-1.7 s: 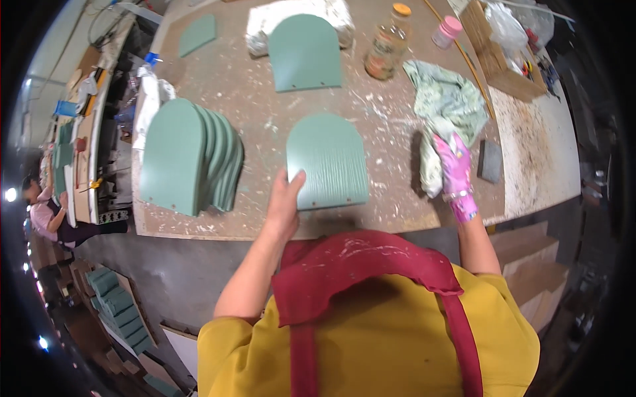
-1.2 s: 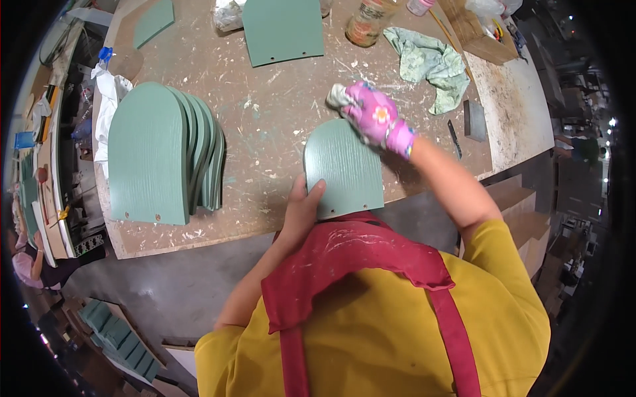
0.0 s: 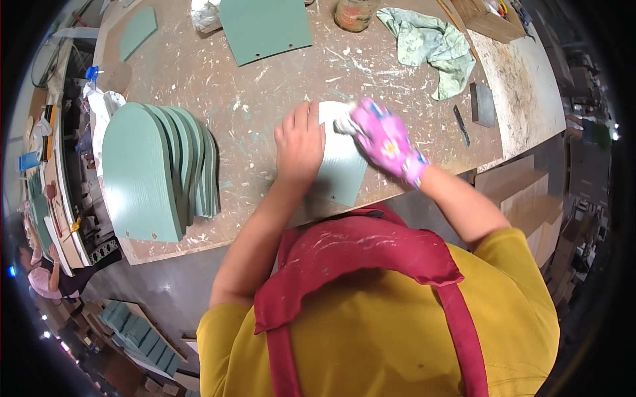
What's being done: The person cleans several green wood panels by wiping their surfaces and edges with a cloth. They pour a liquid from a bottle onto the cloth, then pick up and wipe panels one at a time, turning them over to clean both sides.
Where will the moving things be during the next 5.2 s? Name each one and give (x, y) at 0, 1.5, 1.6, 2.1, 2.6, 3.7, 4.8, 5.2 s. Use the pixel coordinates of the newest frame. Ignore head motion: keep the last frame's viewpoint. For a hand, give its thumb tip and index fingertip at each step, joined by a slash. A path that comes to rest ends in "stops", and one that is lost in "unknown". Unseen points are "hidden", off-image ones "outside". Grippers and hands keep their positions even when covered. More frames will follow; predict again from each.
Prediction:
green arched wood panel: (331, 154) (322, 144) (323, 143) (324, 142) (340, 137) (346, 139) stops
white wiping cloth: (348, 122) (313, 159) (282, 168) (272, 166) (380, 71) (392, 172) (409, 107) (403, 111)
clear bottle with orange cap: (355, 11) (355, 11) (355, 11) (355, 11) (355, 11) (355, 11) (356, 88) (365, 76)
left hand: (322, 128)/(313, 105) (391, 174)/(389, 142) (388, 172)/(383, 140) (389, 172)/(382, 138) (382, 125)/(375, 103) (360, 111)/(365, 87) (346, 98)/(371, 71) (342, 78)/(375, 57)
right hand: (358, 130)/(355, 119) (338, 133)/(341, 111) (298, 170)/(286, 161) (291, 170)/(276, 163) (367, 54)/(362, 40) (394, 188)/(394, 175) (427, 93)/(413, 80) (423, 93)/(404, 81)

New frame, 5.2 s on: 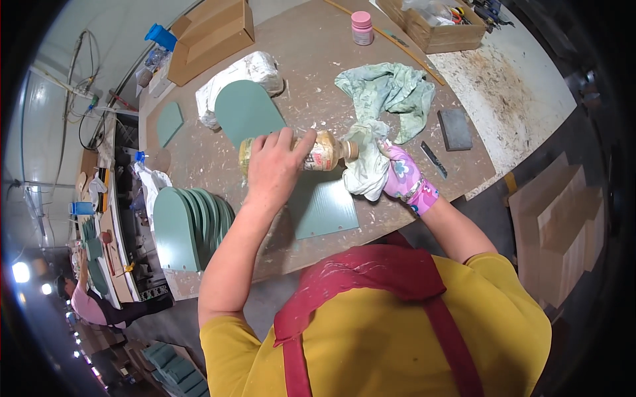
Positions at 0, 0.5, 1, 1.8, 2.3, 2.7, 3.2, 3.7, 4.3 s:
white wiping cloth: (367, 163) (385, 147) (392, 154) (349, 206) (303, 233) (300, 231) (301, 219) (311, 249) (279, 179)
clear bottle with orange cap: (298, 153) (331, 124) (307, 84) (306, 120) stops
left hand: (293, 155)/(311, 132) (325, 138)/(323, 107) (326, 107)/(309, 88) (333, 160)/(338, 147) (331, 157)/(334, 143) (332, 157)/(334, 142) (332, 156)/(335, 141) (330, 158)/(332, 144) (393, 215)/(388, 185)
right hand: (380, 141)/(363, 136) (403, 122)/(377, 122) (408, 137)/(383, 139) (357, 220)/(352, 208) (314, 239)/(313, 226) (312, 237)/(310, 228) (311, 231)/(308, 221) (316, 258)/(318, 244) (289, 180)/(283, 179)

